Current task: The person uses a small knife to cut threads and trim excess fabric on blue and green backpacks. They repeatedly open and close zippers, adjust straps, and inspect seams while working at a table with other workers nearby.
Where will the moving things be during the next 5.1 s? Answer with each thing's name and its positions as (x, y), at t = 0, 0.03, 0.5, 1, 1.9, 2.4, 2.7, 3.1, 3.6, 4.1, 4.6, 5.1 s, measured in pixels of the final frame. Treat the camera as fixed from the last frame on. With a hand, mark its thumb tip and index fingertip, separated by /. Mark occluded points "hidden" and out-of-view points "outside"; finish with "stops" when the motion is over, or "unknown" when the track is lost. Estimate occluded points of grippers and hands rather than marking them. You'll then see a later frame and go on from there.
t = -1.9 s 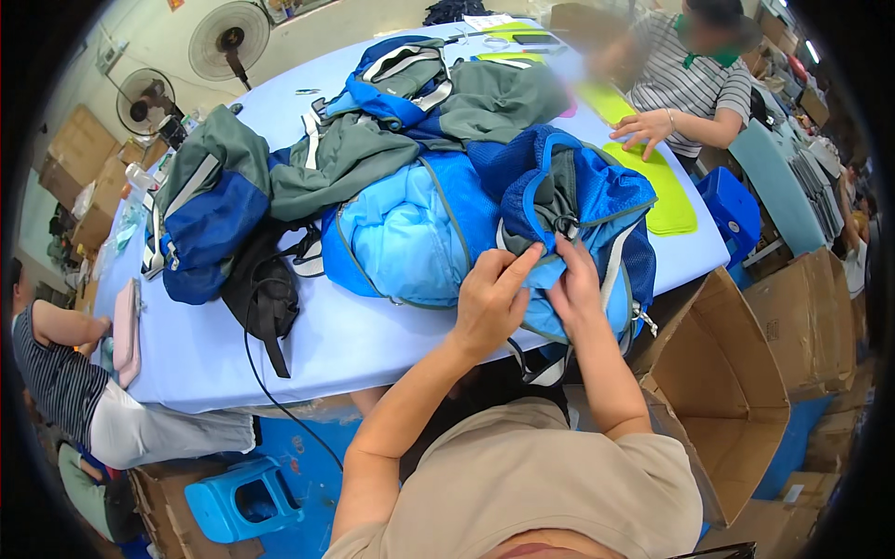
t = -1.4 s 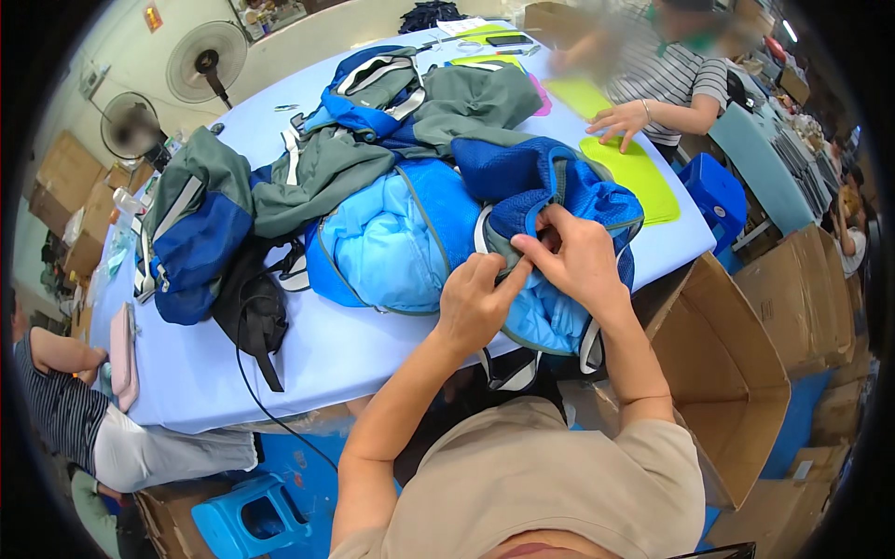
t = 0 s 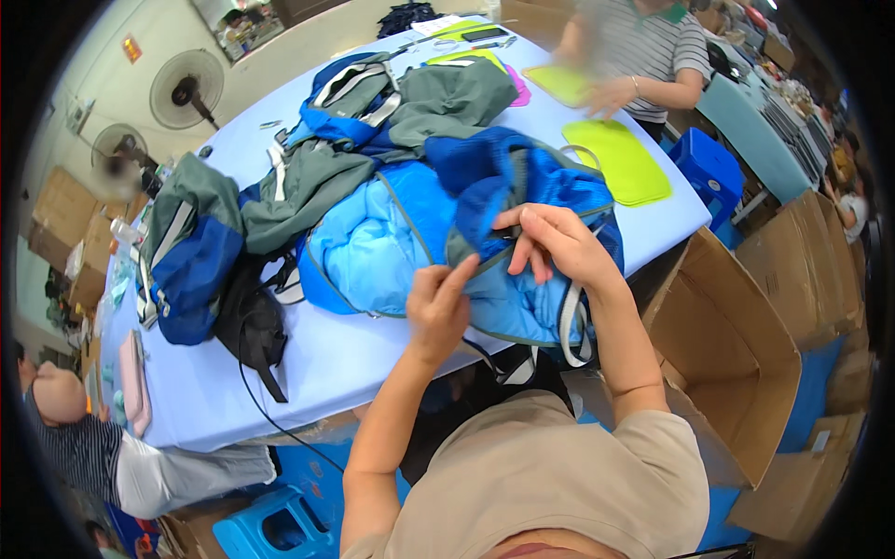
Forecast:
blue and green duffel bag: (529, 245) (520, 248) (480, 262) (410, 267) (488, 254) (488, 257) (485, 259) (499, 268) (507, 281) (517, 279) (503, 278) (503, 289)
blue and yellow thread snips: hidden hidden hidden (574, 225) (592, 144) (523, 135) (525, 138) (498, 178) (523, 180) (545, 181) (520, 188) (524, 211)
left hand: (454, 291)/(469, 258) (445, 293)/(457, 260) (386, 299)/(375, 281) (290, 279)/(274, 256) (400, 258)/(406, 220) (401, 259)/(405, 223) (400, 260)/(406, 223) (422, 259)/(441, 229) (484, 265)/(491, 224) (490, 265)/(504, 236) (459, 258)/(460, 223) (472, 265)/(459, 229)
right hand: (524, 211)/(501, 229) (543, 206)/(516, 223) (617, 204)/(604, 197) (523, 251)/(528, 224) (585, 163)/(599, 140) (535, 152)/(542, 124) (534, 152)/(541, 127) (490, 201)/(499, 192) (504, 193)/(505, 215) (519, 198)/(521, 219) (500, 204)/(490, 211) (498, 214)/(485, 209)

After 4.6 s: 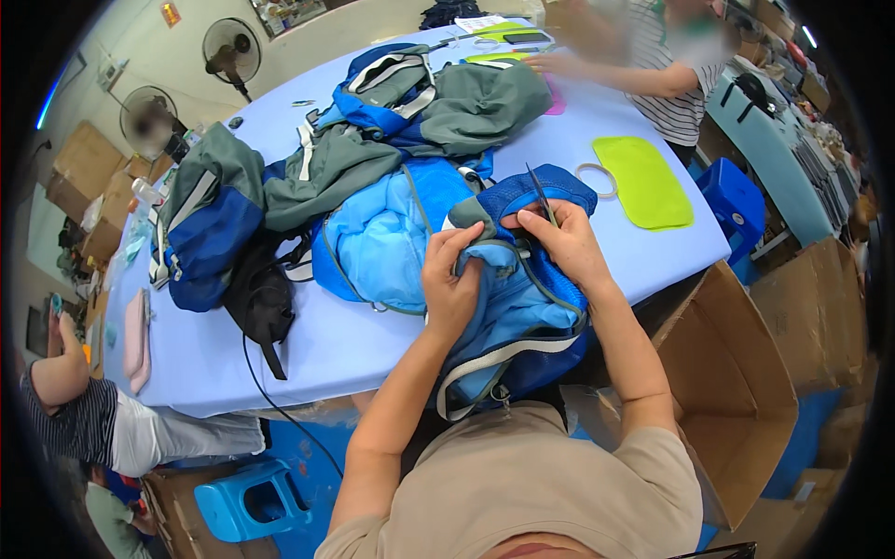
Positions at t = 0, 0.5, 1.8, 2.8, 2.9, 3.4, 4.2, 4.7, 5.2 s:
blue and green duffel bag: (515, 286) (513, 297) (455, 315) (437, 294) (438, 294) (469, 300) (433, 421) (481, 401) (501, 380)
blue and yellow thread snips: (543, 200) (543, 222) (588, 280) (580, 213) (574, 218) (579, 239) stops
left hand: (474, 261)/(479, 226) (486, 270)/(477, 232) (345, 256)/(356, 239) (341, 267)/(354, 258) (340, 267)/(353, 260) (374, 250)/(382, 242) (397, 308)/(391, 289) (375, 378)/(368, 350) (344, 285)/(346, 276)
right hand: (521, 212)/(510, 218) (518, 223)/(505, 215) (569, 282)/(537, 274) (573, 226)/(581, 204) (575, 230)/(581, 208) (480, 415)/(440, 404) (526, 305)/(520, 300) (615, 287)/(600, 279) (600, 406)/(600, 394)

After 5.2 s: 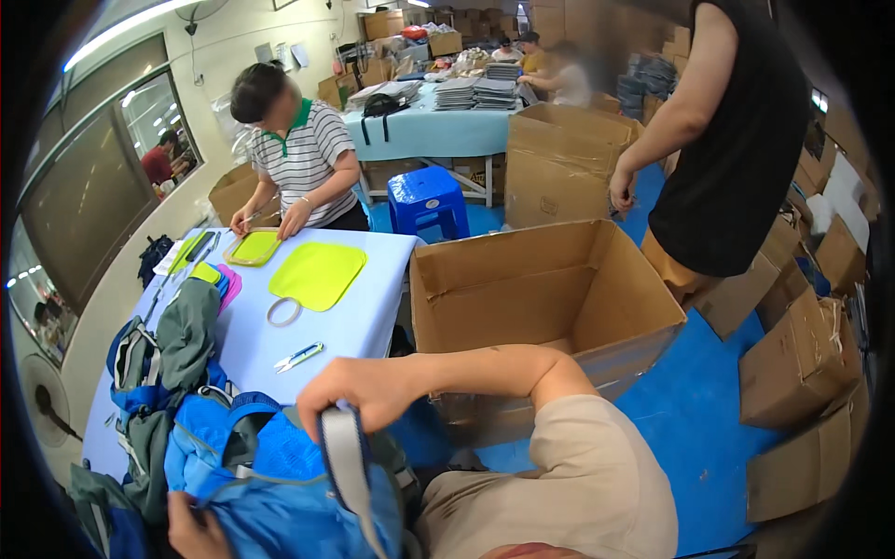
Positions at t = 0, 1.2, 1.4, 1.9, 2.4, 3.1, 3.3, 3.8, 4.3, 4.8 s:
blue and green duffel bag: (301, 489) (331, 455) (356, 443) (314, 480) (287, 522) (297, 491) (291, 489) (307, 489) (327, 490) (343, 503)
left hand: (193, 511)/(186, 503) (318, 537)/(261, 497) (319, 540)/(257, 502) (296, 552)/(286, 558) (258, 506)/(248, 504) (277, 507)/(248, 489) (252, 523)/(234, 510) (209, 535)/(204, 532) (329, 557)/(279, 523) (390, 549)/(381, 547)
right hand: (337, 443)/(324, 437) (302, 317)/(301, 319) (301, 318)/(299, 318) (318, 366)/(288, 345) (289, 507)/(272, 495) (258, 456)/(268, 451) (259, 389)/(269, 399) (285, 320)/(291, 335) (283, 372)/(290, 387) (329, 359)/(337, 371)

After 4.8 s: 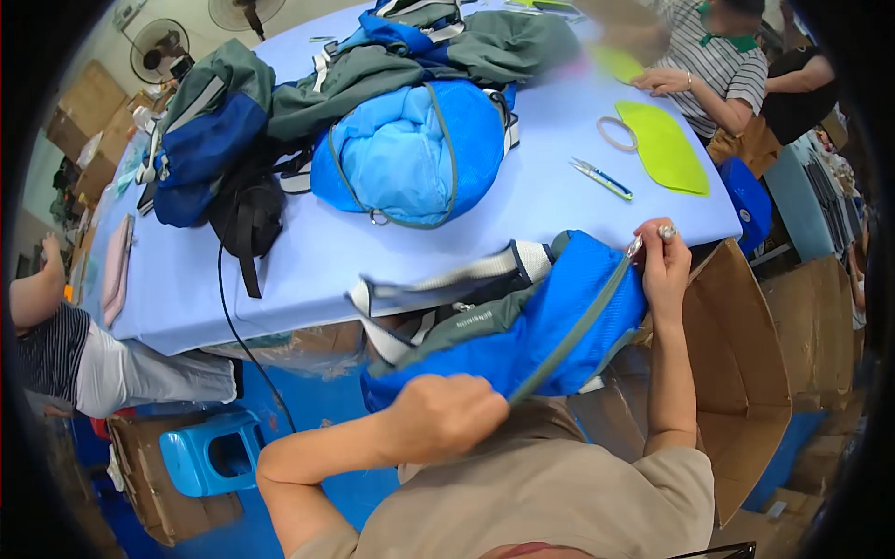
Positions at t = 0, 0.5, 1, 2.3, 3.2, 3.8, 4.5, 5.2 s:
blue and green duffel bag: (510, 333) (558, 283) (466, 259) (444, 267) (414, 155) (422, 172) (417, 163) (414, 171)
left hand: (489, 415)/(492, 410) (544, 232)/(531, 132) (371, 189)/(379, 163) (293, 225)/(312, 215) (326, 280)/(324, 272) (358, 317)/(357, 300) (416, 189)/(411, 176) (502, 395)/(488, 383)
right hand: (648, 226)/(638, 240) (703, 74)/(662, 83) (663, 89)/(609, 90) (544, 198)/(540, 184) (561, 209)/(562, 202) (540, 279)/(519, 237) (523, 220)/(525, 205) (551, 218)/(548, 207)

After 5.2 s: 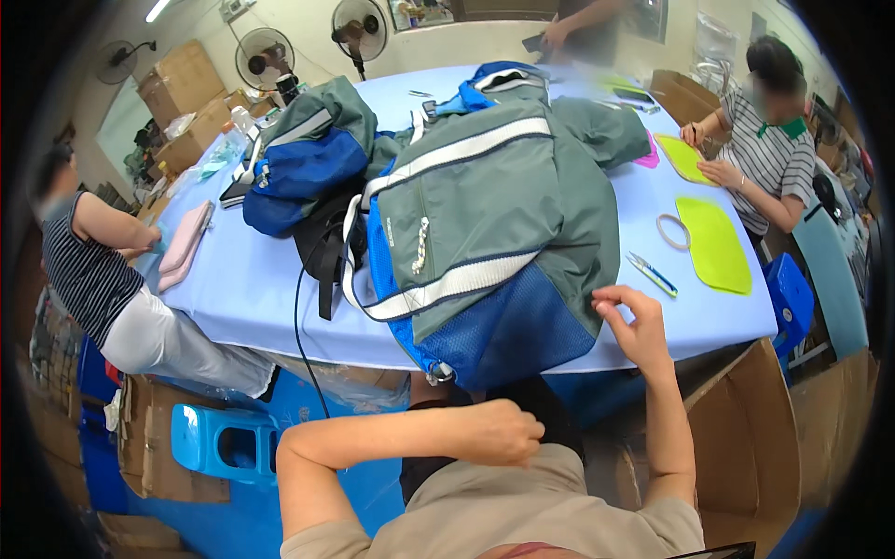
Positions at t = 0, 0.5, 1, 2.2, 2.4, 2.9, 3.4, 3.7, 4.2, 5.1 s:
blue and green duffel bag: (492, 240) (492, 240) (492, 240) (486, 253) (487, 254) (483, 253) (489, 254) (487, 255) (490, 258) (508, 295)
left hand: (526, 453)/(516, 439) outside unknown
right hand: (601, 306)/(600, 295) (593, 282)/(590, 271) (552, 269)/(555, 235) (565, 206)/(554, 216) (566, 213)/(574, 207) (531, 242)/(540, 227) (559, 235)/(557, 232) (562, 233)/(558, 228) (596, 239)/(591, 237) (524, 335)/(510, 325)

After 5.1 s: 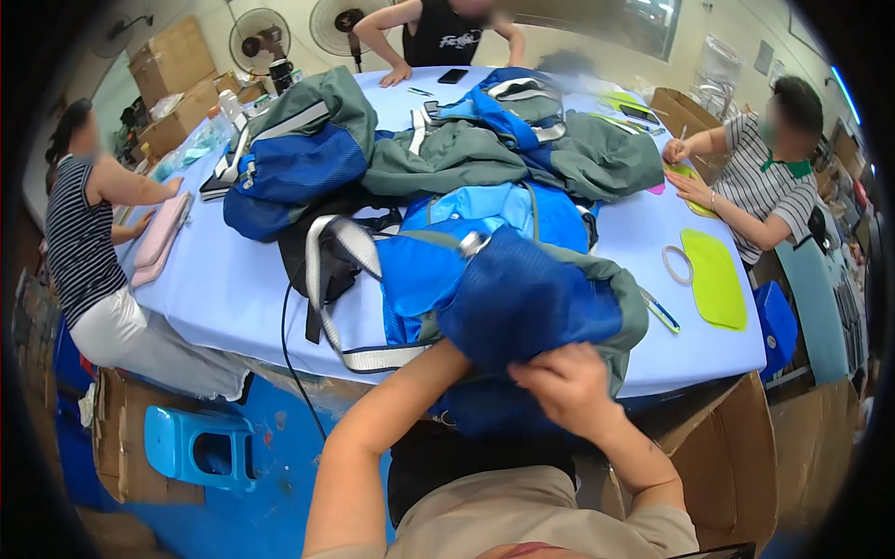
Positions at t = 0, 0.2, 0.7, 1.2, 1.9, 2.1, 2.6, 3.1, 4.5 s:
left hand: (536, 321)/(536, 302) (541, 314)/(542, 294) (541, 312)/(542, 293) (536, 333)/(540, 313) (411, 297)/(396, 259) (406, 281)/(398, 272) (380, 312)/(379, 329) (524, 274)/(513, 211) (516, 257)/(502, 200)
right hand: (536, 375)/(523, 366) (525, 382)/(519, 374) (532, 379)/(532, 369) (550, 358)/(551, 348) (583, 317)/(587, 311) (584, 317)/(588, 311) (582, 319)/(586, 312) (577, 327)/(582, 317) (522, 240)/(525, 237)

